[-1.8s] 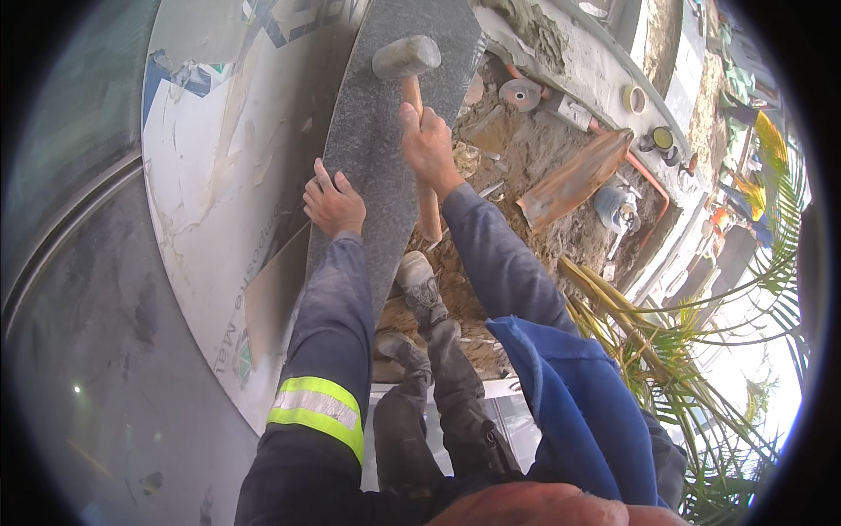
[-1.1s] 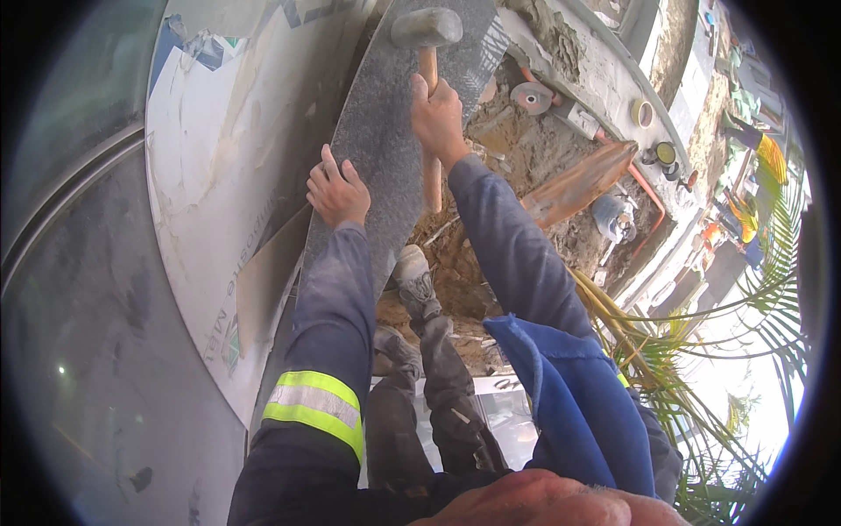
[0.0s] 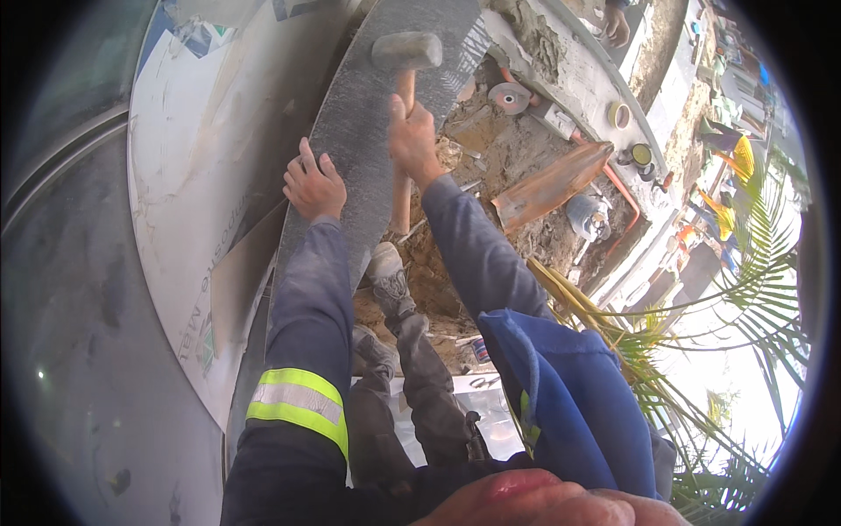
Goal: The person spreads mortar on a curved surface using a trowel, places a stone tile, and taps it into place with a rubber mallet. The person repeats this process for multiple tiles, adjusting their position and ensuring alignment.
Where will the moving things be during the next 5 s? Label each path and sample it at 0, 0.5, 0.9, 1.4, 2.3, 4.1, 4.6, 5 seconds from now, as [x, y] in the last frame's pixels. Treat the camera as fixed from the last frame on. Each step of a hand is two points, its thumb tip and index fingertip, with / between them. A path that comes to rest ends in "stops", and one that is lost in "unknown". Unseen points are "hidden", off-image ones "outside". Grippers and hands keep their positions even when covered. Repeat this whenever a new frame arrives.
rubber mallet with wooden handle: [406, 87] [401, 104] [391, 133] [365, 160] stops
left hand: [324, 157]/[303, 140] [325, 158]/[304, 141] [327, 156]/[305, 138] [323, 153]/[304, 137] [332, 294]/[335, 261] [270, 333]/[258, 330] [292, 422]/[256, 403] [256, 400]/[252, 388]
right hand: [394, 95]/[394, 116] [392, 118]/[401, 136] [373, 151]/[382, 167] [407, 261]/[415, 252] [397, 350]/[399, 331] [273, 409]/[266, 408] [300, 396]/[274, 406] [283, 373]/[285, 362]

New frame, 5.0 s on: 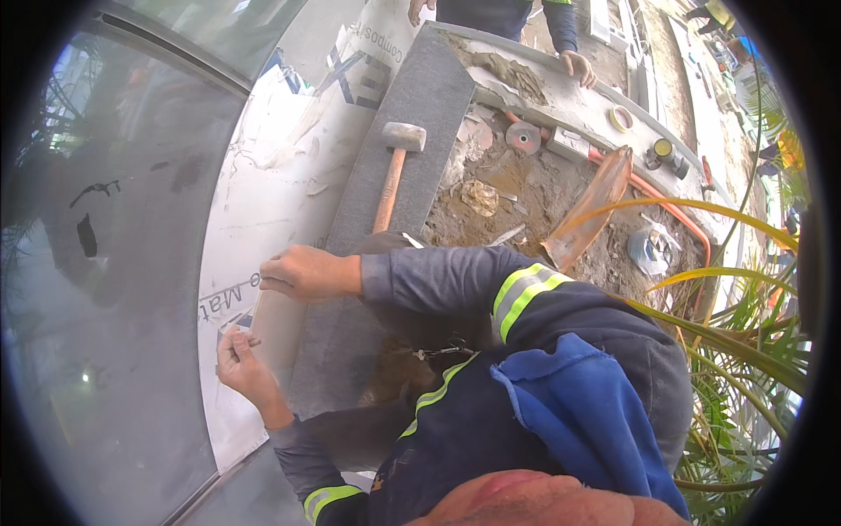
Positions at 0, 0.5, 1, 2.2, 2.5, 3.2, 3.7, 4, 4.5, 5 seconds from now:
left hand: [233, 332]/[238, 327] [275, 339]/[255, 328] [286, 339]/[278, 333] [231, 343]/[220, 337] [264, 333]/[246, 326] [302, 342]/[286, 332] [297, 339]/[287, 333] [196, 378]/[228, 339] [186, 382]/[212, 336] [194, 379]/[214, 334]
right hand: [267, 293]/[275, 286] [396, 185]/[395, 150] [436, 196]/[441, 164] [262, 341]/[251, 325] [269, 337]/[257, 329] [262, 345]/[257, 331] [256, 345]/[248, 332] [187, 280]/[203, 296] [188, 302]/[217, 309] [189, 303]/[208, 313]

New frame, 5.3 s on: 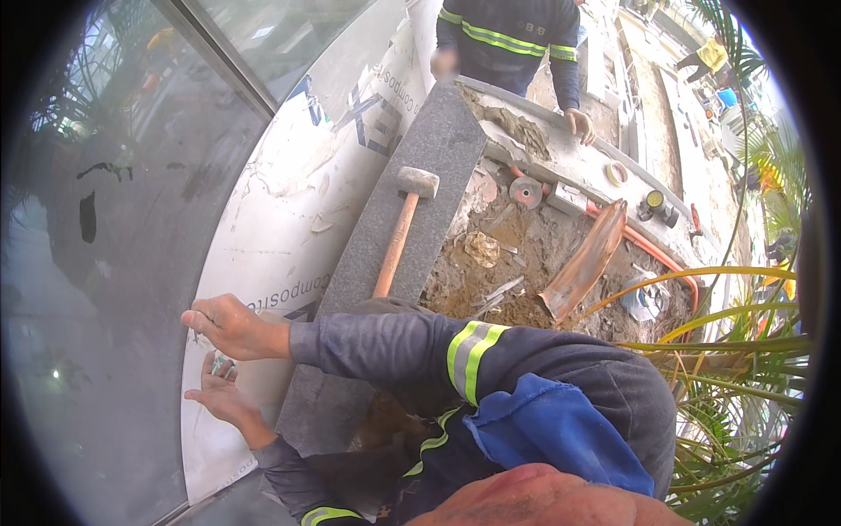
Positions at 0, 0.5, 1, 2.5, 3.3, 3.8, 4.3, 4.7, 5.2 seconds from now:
left hand: [183, 395]/[210, 353] [184, 388]/[222, 370] [186, 382]/[196, 357] outside [200, 431]/[197, 430] [196, 429]/[189, 427] [202, 448]/[190, 446] [196, 453]/[184, 451] [187, 449]/[176, 443]
right hand: [187, 315]/[207, 331] [185, 313]/[210, 327] [213, 385]/[180, 323] [457, 203]/[394, 165] [462, 155]/[458, 147] [475, 96]/[467, 83] [489, 102]/[487, 92] [492, 142]/[490, 132] [486, 138]/[483, 125]

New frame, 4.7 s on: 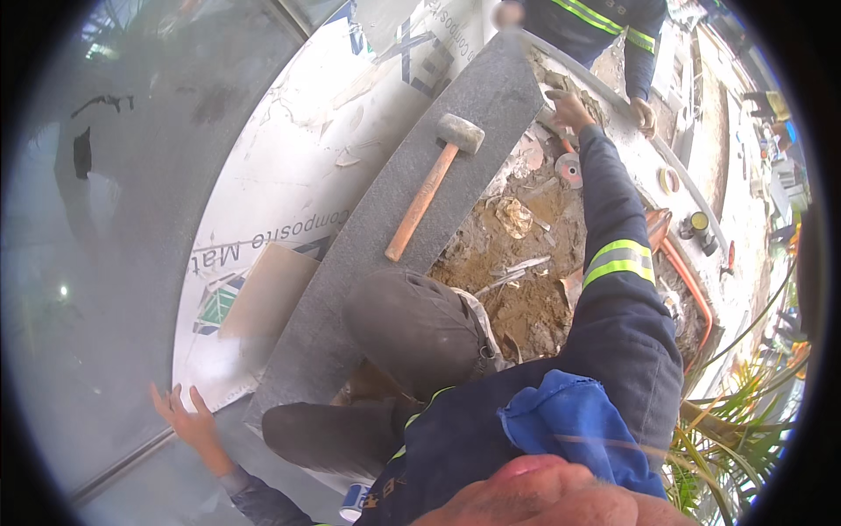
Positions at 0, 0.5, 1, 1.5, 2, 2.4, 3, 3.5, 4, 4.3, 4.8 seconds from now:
left hand: [183, 389]/[171, 386] [174, 384]/[165, 377] [156, 380]/[192, 358] [292, 447]/[280, 446] [453, 452]/[459, 451] [375, 443]/[387, 443] [378, 447]/[387, 447] [361, 442]/[367, 442] [299, 446]/[296, 445] [318, 450]/[315, 456] [388, 437]/[400, 437]
right hand: [549, 108]/[548, 98] [544, 103]/[542, 88] [529, 35]/[506, 58] [368, 174]/[352, 140] [232, 320]/[212, 320] [259, 330]/[235, 335] [252, 309]/[225, 309] [254, 308]/[227, 308] [259, 314]/[234, 318] [261, 318]/[236, 323] [268, 319]/[241, 324]

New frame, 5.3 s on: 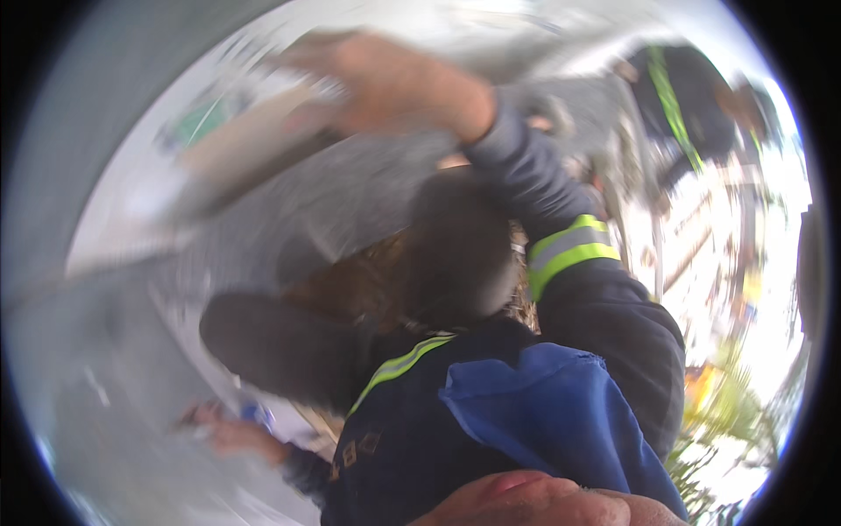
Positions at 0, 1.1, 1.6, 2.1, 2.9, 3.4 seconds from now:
small dark stone shim: [188, 422] [582, 195] [570, 160] [569, 155] hidden hidden
left hand: [204, 407]/[194, 397] [350, 120]/[348, 82] [290, 157]/[279, 125] [299, 171]/[285, 142] [324, 172]/[313, 143] [280, 189]/[262, 161]
right hand: [306, 127]/[269, 74] [578, 199]/[585, 199] [567, 163]/[574, 161] [565, 153]/[572, 150] stops

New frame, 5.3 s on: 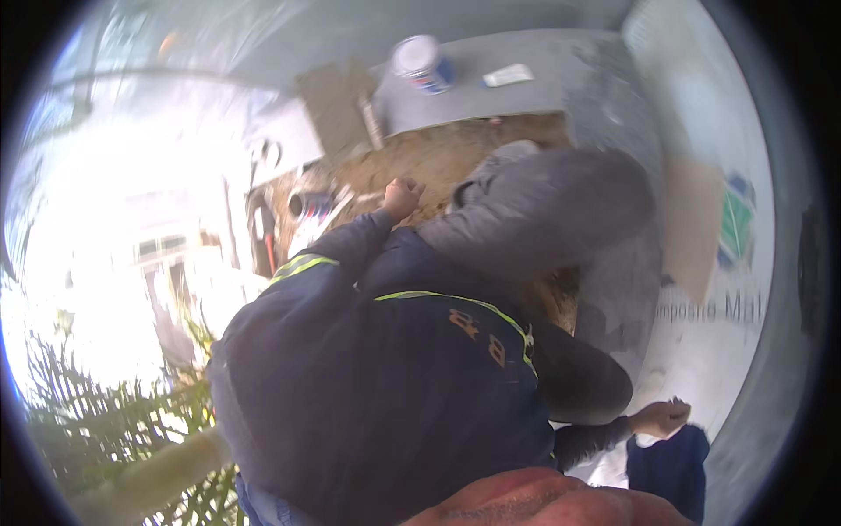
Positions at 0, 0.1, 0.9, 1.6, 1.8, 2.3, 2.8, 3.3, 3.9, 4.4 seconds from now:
thin grey tile strip: hidden hidden hidden [536, 145] [550, 146] [554, 146] [561, 171] [565, 175] hidden hidden
left hand: [423, 177]/[417, 182] [398, 194]/[392, 200] [310, 186]/[301, 189] [521, 153]/[521, 144] [551, 154]/[549, 145] [555, 153]/[553, 143] [559, 181]/[557, 170] [562, 183]/[562, 172] [538, 162]/[535, 150] [620, 170]/[617, 144]
right hand: [681, 409]/[682, 407] [710, 373]/[713, 371] [715, 289]/[727, 277] [722, 302]/[736, 291] [722, 309]/[735, 298] [719, 304]/[731, 293] [715, 299]/[727, 286] [707, 291]/[720, 279] [697, 323]/[712, 310] [645, 385]/[657, 386]

